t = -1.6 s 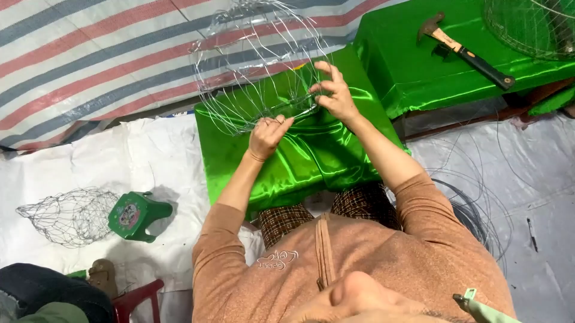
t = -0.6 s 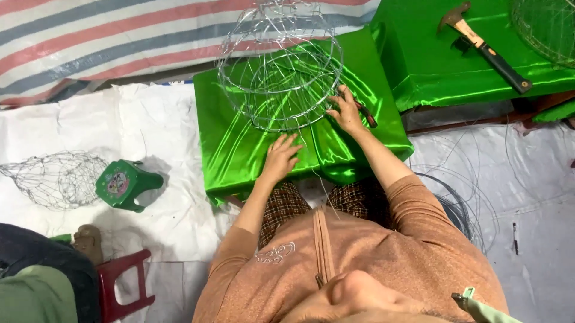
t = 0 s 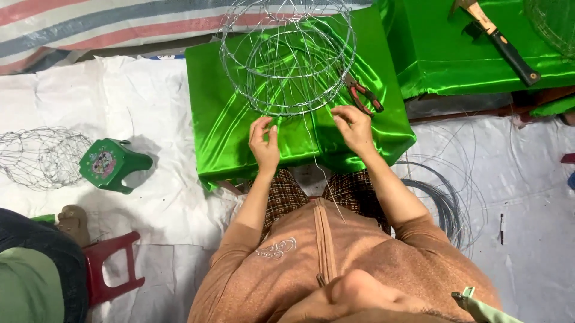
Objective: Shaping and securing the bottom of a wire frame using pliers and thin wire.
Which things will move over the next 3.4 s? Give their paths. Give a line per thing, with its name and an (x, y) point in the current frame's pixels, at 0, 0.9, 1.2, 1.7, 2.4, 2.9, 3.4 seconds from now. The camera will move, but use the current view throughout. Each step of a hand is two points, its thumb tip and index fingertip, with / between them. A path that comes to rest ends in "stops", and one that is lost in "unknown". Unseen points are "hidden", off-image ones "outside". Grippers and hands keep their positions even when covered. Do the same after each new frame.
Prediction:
thin binding wire strand: (321, 168) (318, 169) (329, 165) (313, 125) hidden hidden (290, 29)
left hand: (274, 126)/(271, 117) (295, 111)/(289, 103) (295, 109)/(294, 104) (292, 109)/(295, 111) (300, 109)/(297, 101) (283, 93)/(278, 80) (308, 89)/(296, 71)
right hand: (334, 116)/(332, 109) (301, 131)/(304, 125) (301, 127)/(302, 122) (293, 88)/(302, 94) (295, 77)/(304, 60) (297, 68)/(309, 69) (295, 72)/(313, 77)

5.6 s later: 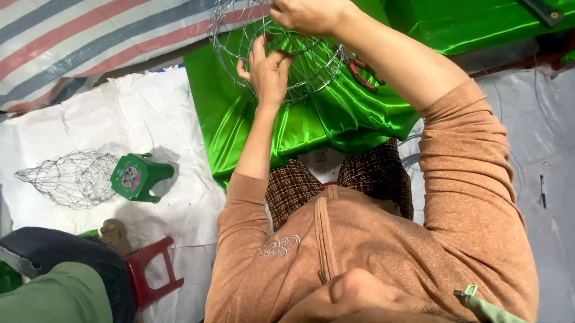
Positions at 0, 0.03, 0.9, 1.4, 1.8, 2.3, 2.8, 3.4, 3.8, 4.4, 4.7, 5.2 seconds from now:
dome-shaped silver wire frame: (277, 40) (278, 40) (275, 37) (278, 35) stops
thin binding wire strand: (265, 26) (265, 26) (263, 22) (262, 20) (261, 16) (258, 10) (268, 17) stops
left hand: (292, 56)/(291, 64) (292, 57)/(291, 63) (289, 55)/(289, 63) (293, 51)/(290, 56) (298, 51)/(294, 52) (300, 53)/(299, 54) (296, 54)/(296, 56) (298, 52)/(296, 55) (295, 52)/(293, 55) (292, 52)/(295, 60) (290, 55)/(292, 59) (293, 51)/(293, 56)

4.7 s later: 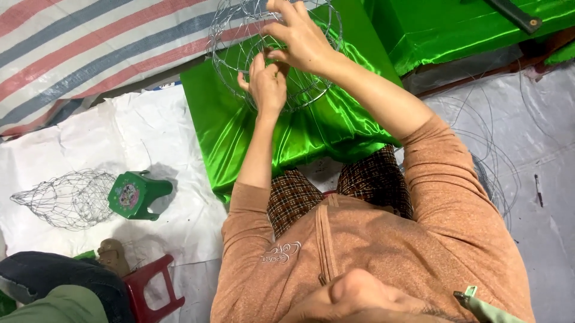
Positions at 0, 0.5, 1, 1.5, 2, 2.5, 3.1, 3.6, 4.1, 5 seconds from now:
dome-shaped silver wire frame: (276, 48) (276, 50) (284, 35) (281, 35) (283, 35) (282, 35) (280, 35) (279, 35) (272, 50) (270, 48)
thin binding wire strand: (260, 31) (261, 34) outside outside (266, 44) (263, 46) (260, 40) (261, 49) (277, 61) (307, 115)
left hand: (285, 71)/(287, 74) (288, 67)/(288, 71) (283, 67)/(289, 66) (286, 65)/(285, 67) (295, 77)/(300, 76) (299, 79)/(302, 78) (297, 77)/(301, 74) (294, 82)/(301, 81) (296, 84)/(300, 81) (301, 93)/(306, 97)
right hand: (268, 55)/(269, 34) (305, 60)/(288, 49) (281, 53)/(284, 48) (276, 49)/(277, 49) (268, 39)/(269, 48) (273, 63)/(266, 51) (263, 37)/(260, 40) (261, 38)/(255, 40) (254, 31)/(259, 35) (265, 28)/(262, 30)

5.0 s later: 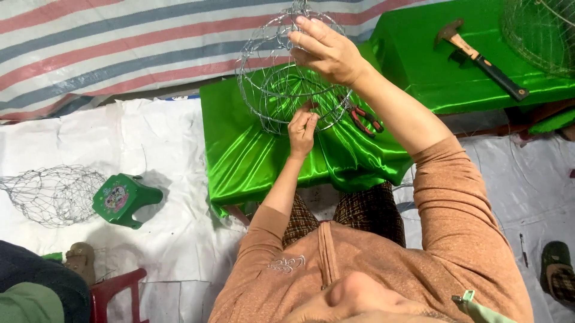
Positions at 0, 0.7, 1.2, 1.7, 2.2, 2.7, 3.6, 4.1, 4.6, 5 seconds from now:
thin binding wire strand: (319, 135) (312, 123) (320, 137) (318, 137) (311, 137) (307, 134) (307, 136) (311, 141) (312, 137) (310, 127)
left hand: (315, 115)/(318, 120) (321, 113)/(299, 90) (326, 111)/(304, 83) (324, 109)/(303, 83) (321, 114)/(304, 96) (316, 114)/(300, 104) (309, 124)/(302, 114) (312, 149)/(314, 137) (312, 138)/(313, 127) (304, 129)/(312, 124)
right hand: (296, 53)/(293, 54) (290, 73)/(295, 75) (290, 79)/(294, 45) (312, 94)/(301, 65) (310, 99)/(296, 76) (311, 94)/(296, 81) (299, 100)/(305, 86) (297, 96)/(312, 101) (300, 96)/(314, 101) (302, 109)/(309, 101)

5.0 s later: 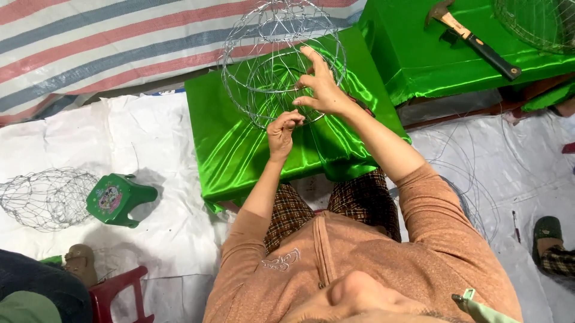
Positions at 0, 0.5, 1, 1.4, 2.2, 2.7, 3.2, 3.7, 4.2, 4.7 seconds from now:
dome-shaped silver wire frame: (283, 63) (280, 65) (284, 64) (286, 64) (299, 69) (284, 72) (276, 62) (268, 42) (271, 42) (273, 44)
thin binding wire strand: (300, 120) (300, 120) (290, 108) (278, 64) (282, 43) (301, 105) (312, 143) (309, 97) (301, 94) (299, 104)
left hand: (293, 123)/(302, 118) (298, 123)/(309, 132) (289, 111)/(301, 123) (264, 45)/(279, 63) (270, 19)/(281, 11) (268, 54)/(257, 33) (283, 115)/(279, 106) (271, 63)/(273, 62) (273, 58)/(274, 51) (278, 57)/(279, 62)
right hand: (290, 102)/(297, 93) (286, 98)/(296, 94) (289, 97)/(299, 96) (289, 100)/(299, 98) (290, 94)/(305, 96) (290, 98)/(293, 90) (315, 123)/(315, 119) (319, 107)/(320, 100) (304, 95)/(317, 89) (282, 67)/(293, 51)

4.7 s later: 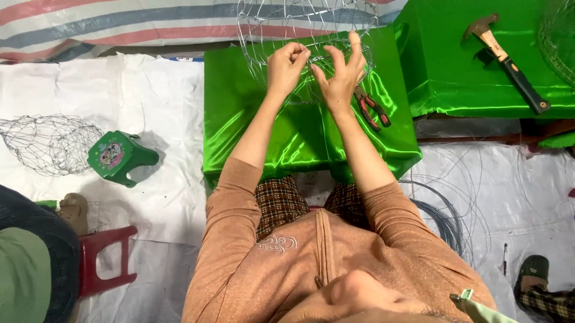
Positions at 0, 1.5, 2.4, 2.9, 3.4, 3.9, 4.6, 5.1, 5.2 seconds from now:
dome-shaped silver wire frame: (307, 38) (309, 33) (315, 62) (309, 58) (302, 55) (300, 54) (288, 69) (285, 67) (283, 63)
thin binding wire strand: (320, 103) (326, 137) hidden hidden hidden hidden hidden hidden hidden
left hand: (309, 52)/(309, 57) (301, 33)/(304, 32) (268, 101)/(272, 95) (271, 85)/(243, 72) (250, 85)/(233, 69) (246, 96)/(228, 82) (276, 117)/(252, 107) (295, 93)/(289, 79) (300, 93)/(293, 81)
right hand: (311, 63)/(325, 48) (316, 97)/(318, 91) (371, 94)/(382, 85) (357, 82)/(360, 62) (363, 101)/(366, 92) (352, 121)/(360, 111) (326, 95)/(325, 90) (307, 82)/(308, 77) (302, 75)/(303, 71)

